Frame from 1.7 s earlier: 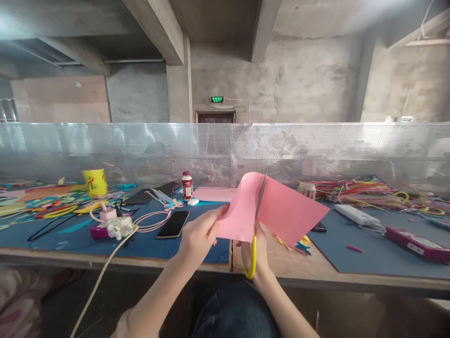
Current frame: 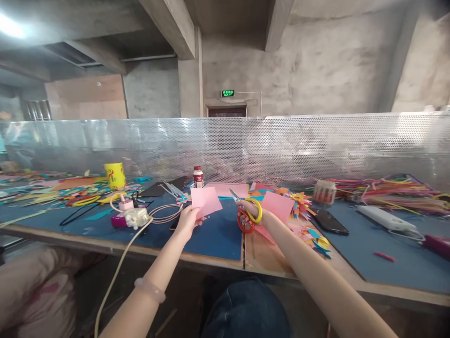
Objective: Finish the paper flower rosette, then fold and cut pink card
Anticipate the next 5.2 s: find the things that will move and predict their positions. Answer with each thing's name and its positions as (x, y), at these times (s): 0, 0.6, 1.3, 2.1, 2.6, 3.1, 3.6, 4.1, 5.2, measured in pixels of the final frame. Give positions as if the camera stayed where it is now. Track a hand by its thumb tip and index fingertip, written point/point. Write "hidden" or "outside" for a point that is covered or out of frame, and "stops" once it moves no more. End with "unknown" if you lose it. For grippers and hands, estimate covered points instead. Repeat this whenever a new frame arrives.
yellow and red handled scissors: (245, 207) (237, 211) (248, 222) stops
small pink card piece: (206, 201) (207, 200) (238, 199) (232, 216) (229, 218) (237, 222) (239, 213) stops
larger pink card piece: (277, 210) (287, 231) stops
left hand: (202, 209)/(202, 208) (202, 208)/(200, 207) (224, 204)/(229, 203) (220, 208)/(226, 208) (228, 212)/(232, 210) (236, 215)/(235, 210) (238, 216)/(236, 214) stops
right hand: (237, 203)/(240, 213) (237, 214)/(244, 210) (247, 198)/(247, 196) (241, 217)/(232, 207) (242, 220)/(232, 220) (238, 215)/(232, 212) (240, 208)/(238, 205) (239, 211)/(235, 208) (239, 212)/(236, 207)

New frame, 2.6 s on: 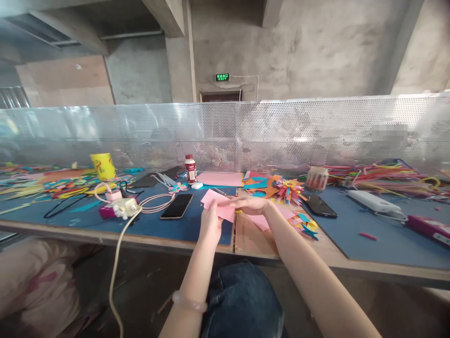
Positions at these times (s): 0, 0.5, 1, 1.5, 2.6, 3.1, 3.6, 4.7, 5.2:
small pink card piece: (219, 205) (227, 209) (229, 200) (230, 200) (230, 201) (230, 200) (226, 196) (224, 192) (230, 196)
left hand: (219, 199)/(222, 197) (226, 202)/(226, 197) (228, 203)/(227, 201) (228, 203)/(229, 201) (229, 204)/(228, 200) (228, 204)/(228, 201) (226, 204)/(228, 202) (228, 205)/(225, 202) (229, 208)/(225, 198)
right hand: (231, 206)/(222, 207) (227, 201)/(223, 199) (230, 195)/(228, 192) (229, 198)/(225, 195) (229, 199)/(226, 194) (229, 199)/(226, 193) (229, 202)/(227, 197) (231, 208)/(231, 203) (238, 208)/(231, 201)

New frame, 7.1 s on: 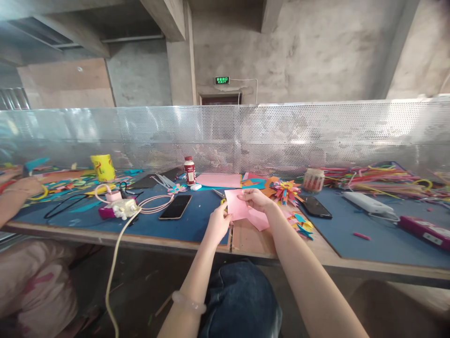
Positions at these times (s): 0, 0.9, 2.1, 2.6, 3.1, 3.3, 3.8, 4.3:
yellow and red handled scissors: (223, 198) (223, 198) (223, 198) (223, 198) (228, 205) (227, 206) (222, 207) (226, 209)
small pink card piece: (236, 204) (237, 205) (217, 191) (222, 196) (210, 189) (214, 186) (219, 179) (217, 183)
left hand: (232, 216)/(233, 202) (232, 216)/(235, 207) (220, 202)/(217, 212) (214, 202)/(212, 208) (206, 197)/(205, 197) (211, 193)/(212, 191) (218, 185)/(215, 189) (220, 191)/(214, 198)
right hand: (239, 199)/(242, 196) (241, 190)/(241, 193) (219, 195)/(221, 181) (233, 188)/(230, 184) (227, 204)/(233, 201) (228, 202)/(231, 202) (223, 193)/(221, 193) (229, 188)/(229, 196)

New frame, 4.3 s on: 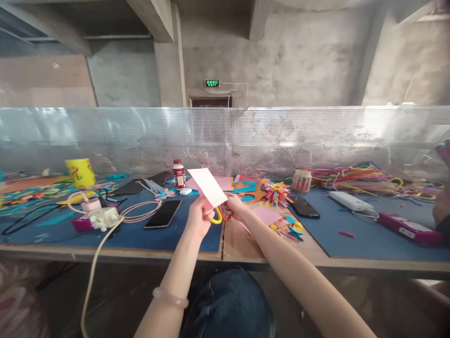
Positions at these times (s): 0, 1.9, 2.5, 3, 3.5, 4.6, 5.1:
yellow and red handled scissors: (217, 214) (220, 221) (226, 210) (231, 201) (220, 200) stops
small pink card piece: (207, 188) (238, 191) (243, 198) (204, 182) (174, 163) (209, 161) (212, 162)
left hand: (210, 196)/(204, 203) (235, 194)/(230, 200) (235, 203)/(235, 203) (195, 192)/(194, 195) (170, 184)/(168, 183) (199, 175)/(198, 180) (202, 177)/(199, 184)
right hand: (220, 192)/(220, 200) (222, 194)/(222, 189) unknown

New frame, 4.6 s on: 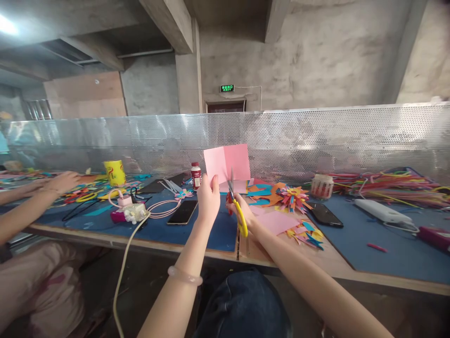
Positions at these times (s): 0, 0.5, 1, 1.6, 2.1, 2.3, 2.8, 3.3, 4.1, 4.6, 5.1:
small pink card piece: (227, 163) (229, 165) (230, 166) (232, 167) (232, 167) (233, 166) (234, 168) (237, 167) (235, 164) (241, 164) (242, 163)
left hand: (217, 177)/(216, 182) (220, 179)/(217, 185) (220, 179)/(218, 186) (220, 179)/(219, 185) (221, 179)/(220, 184) (221, 179)/(220, 184) (221, 177)/(221, 181) (224, 177)/(224, 181) (223, 176)/(224, 180) (227, 172)/(226, 178) (229, 172)/(229, 177)
right hand: (228, 205)/(229, 202) (228, 204)/(229, 201) (229, 204)/(229, 201) (230, 205)/(230, 201) (230, 205)/(230, 201) (231, 205)/(231, 201) (231, 204)/(232, 203) (232, 204)/(233, 204) (232, 200)/(234, 201) (234, 198)/(236, 200) (235, 198)/(236, 204)

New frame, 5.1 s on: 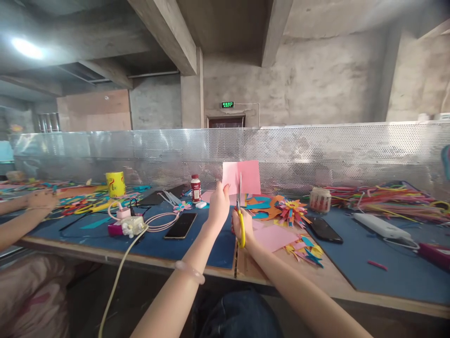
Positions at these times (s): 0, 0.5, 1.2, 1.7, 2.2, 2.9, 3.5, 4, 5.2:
small pink card piece: (240, 177) (239, 177) (243, 179) (244, 178) (244, 177) (244, 181) (246, 184) (247, 184) (241, 189)
left hand: (228, 186)/(228, 190) (227, 186)/(227, 190) (230, 185)/(229, 189) (231, 185)/(230, 188) (230, 185)/(230, 187) (231, 188)/(231, 190) (231, 190)/(231, 192) (233, 191)/(233, 192) (226, 195)/(227, 197)

